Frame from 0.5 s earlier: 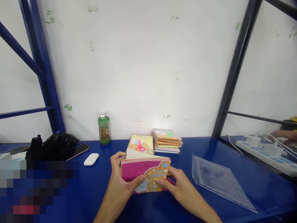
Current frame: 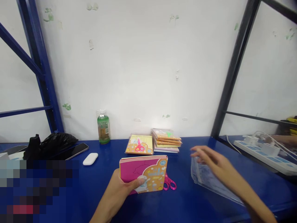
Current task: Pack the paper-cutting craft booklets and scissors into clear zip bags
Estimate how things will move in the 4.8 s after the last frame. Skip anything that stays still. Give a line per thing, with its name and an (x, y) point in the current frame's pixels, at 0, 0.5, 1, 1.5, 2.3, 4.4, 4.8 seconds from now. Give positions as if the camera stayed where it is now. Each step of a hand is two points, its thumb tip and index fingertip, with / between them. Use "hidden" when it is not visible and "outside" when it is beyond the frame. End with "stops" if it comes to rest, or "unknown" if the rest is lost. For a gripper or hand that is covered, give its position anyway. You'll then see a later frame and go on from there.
bright pink paper stack: (141, 173) (140, 173) (134, 169) (136, 175) (127, 172) (150, 188) (154, 164)
orange rabbit cover card: (151, 177) (151, 177) (145, 173) (147, 183) (138, 181) (157, 174) (151, 178)
clear plastic bag: (216, 181) (205, 173) (197, 167) (200, 173) (183, 173) hidden (155, 200)
left hand: (147, 175)/(144, 166) (148, 175)/(145, 166) (140, 168)/(137, 159) (145, 175)/(142, 169) (134, 172)/(130, 170) unknown

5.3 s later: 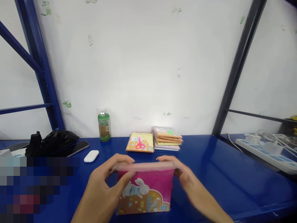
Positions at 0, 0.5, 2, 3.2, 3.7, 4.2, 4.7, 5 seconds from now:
bright pink paper stack: (146, 186) (144, 187) (151, 189) (150, 191) (151, 190) (149, 190) (145, 146) (140, 141)
orange rabbit cover card: (143, 199) (142, 201) (151, 205) (145, 205) (146, 204) (144, 205) (142, 157) (137, 144)
pink scissors: hidden hidden (169, 185) (155, 203) (156, 203) (154, 202) (146, 154) (141, 142)
clear plastic bag: (145, 188) (144, 188) (152, 188) (150, 193) (151, 193) (149, 193) (145, 150) (140, 142)
left hand: (135, 168)/(133, 165) (138, 164)/(136, 166) (142, 178)/(142, 164) (138, 174)/(135, 178) (136, 180)/(119, 192) (134, 171)/(114, 184) (112, 154)/(107, 159) (108, 155)/(104, 157)
right hand: (177, 168)/(158, 161) (165, 184)/(164, 178) (179, 186)/(173, 178) (175, 176)/(171, 178) (179, 178)/(181, 187) (172, 171)/(169, 174) (156, 131)/(153, 133) (143, 137)/(144, 132)

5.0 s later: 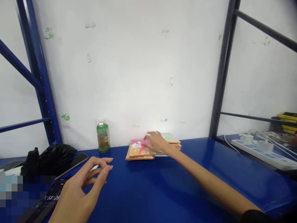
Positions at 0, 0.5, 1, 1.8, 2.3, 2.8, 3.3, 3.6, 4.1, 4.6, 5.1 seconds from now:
bright pink paper stack: (141, 148) (140, 144) stops
orange rabbit cover card: (138, 151) (137, 148) (140, 145) stops
clear plastic bag: (141, 149) (140, 145) (142, 143) stops
lavender paper stack: (167, 138) (167, 138) (161, 138) (162, 180) (159, 174) (161, 179) (167, 178) (164, 181) (142, 182) (141, 187) (145, 180)
orange rabbit cover card: (172, 141) (172, 141) (170, 156) (166, 186) (167, 176) (170, 182) (175, 182) (172, 185) (149, 186) (144, 186) (148, 179)
green scissors: (169, 138) (169, 138) (168, 148) (167, 166) (165, 162) (168, 168) (170, 167) (166, 170) (149, 178) (144, 178) (148, 171)
clear plastic bag: (168, 138) (168, 138) (163, 138) (165, 182) (162, 174) (161, 178) (169, 177) (167, 180) (174, 183) (193, 174) (204, 179)
left hand: (112, 163)/(107, 166) (119, 167)/(117, 174) (124, 169)/(122, 177) (140, 168)/(144, 165) (144, 171)/(144, 176) (149, 182)/(147, 176) (151, 173)/(149, 179) (153, 180)/(149, 183) (132, 179)/(128, 178) (130, 181)/(127, 179) (133, 176)/(128, 171)
right hand: (144, 143)/(145, 138) (142, 152)/(142, 145) (152, 142)/(152, 135) (178, 185)/(170, 179) (170, 168)/(163, 166) (176, 171)/(168, 169) (180, 170)/(170, 168) (176, 172)/(167, 168) (176, 170)/(171, 168) (197, 162)/(196, 156) (167, 166)/(163, 177)

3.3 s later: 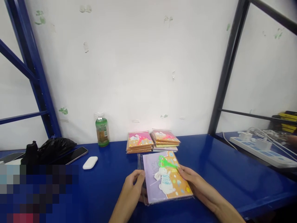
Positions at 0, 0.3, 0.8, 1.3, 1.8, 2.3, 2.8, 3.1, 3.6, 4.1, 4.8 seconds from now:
lavender paper stack: (163, 177) (160, 180) (138, 180) (136, 183) (139, 178) (127, 178) (116, 179) stops
orange rabbit cover card: (172, 179) (169, 182) (147, 182) (142, 182) (145, 175) (153, 167) (150, 168) stops
green scissors: (168, 164) (164, 167) (146, 174) (142, 175) (146, 169) (153, 163) (152, 167) (153, 166) (165, 163) stops
clear plastic bag: (165, 177) (163, 181) (170, 181) (189, 171) (201, 181) stops
crimson paper stack: (164, 135) (164, 135) (164, 135) (164, 135) (164, 135) (164, 135) (164, 135) (164, 135) (164, 135) (165, 136) (163, 187)
orange rabbit cover card: (167, 138) (167, 138) (167, 138) (167, 138) (167, 138) (167, 138) (167, 138) (167, 138) (167, 138) (168, 139) (172, 194)
pink scissors: (169, 137) (169, 137) (169, 137) (169, 137) (169, 137) (169, 137) (169, 137) (169, 137) (169, 137) (172, 137) (178, 181)
clear plastic bag: (165, 136) (165, 136) (165, 136) (165, 136) (165, 136) (165, 136) (165, 136) (165, 136) (165, 136) (167, 138) (165, 188)
left hand: (148, 170)/(146, 176) (151, 176)/(146, 179) (130, 176)/(126, 174) (127, 177)/(125, 175) (131, 173)/(126, 167) unknown
right hand: (177, 167)/(167, 165) (173, 169)/(164, 165) (173, 166)/(168, 164) (194, 158)/(193, 152) (164, 163)/(160, 173) (156, 157)/(154, 166) (159, 169)/(160, 164) (161, 168)/(164, 171) (172, 149)/(177, 157) (176, 139)/(176, 138) (177, 160)/(179, 172)

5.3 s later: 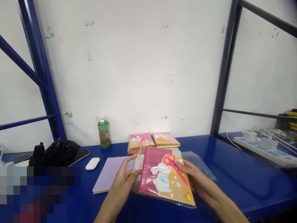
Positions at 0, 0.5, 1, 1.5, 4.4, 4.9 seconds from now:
crimson paper stack: (163, 175) (161, 177) (136, 175) (130, 169) hidden hidden
orange rabbit cover card: (173, 180) (170, 183) (144, 179) (139, 172) (164, 209) (163, 208)
pink scissors: (174, 166) (172, 168) (148, 169) (143, 162) (182, 184) (181, 183)
clear plastic bag: (163, 176) (163, 179) (186, 170) (196, 163) stops
left hand: (143, 165)/(139, 158) (147, 171)/(147, 174) (132, 168)/(129, 171) (124, 162)/(123, 166) unknown
right hand: (174, 162)/(167, 161) (170, 162)/(165, 164) (188, 153)/(183, 153) (200, 147)/(203, 144) (175, 177)/(178, 183) outside/(183, 220)

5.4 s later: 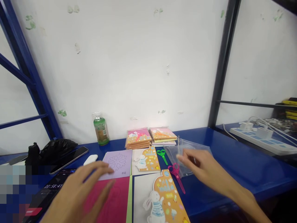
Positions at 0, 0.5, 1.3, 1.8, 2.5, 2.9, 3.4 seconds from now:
right hand: (178, 157)/(191, 170) (185, 147)/(195, 157) stops

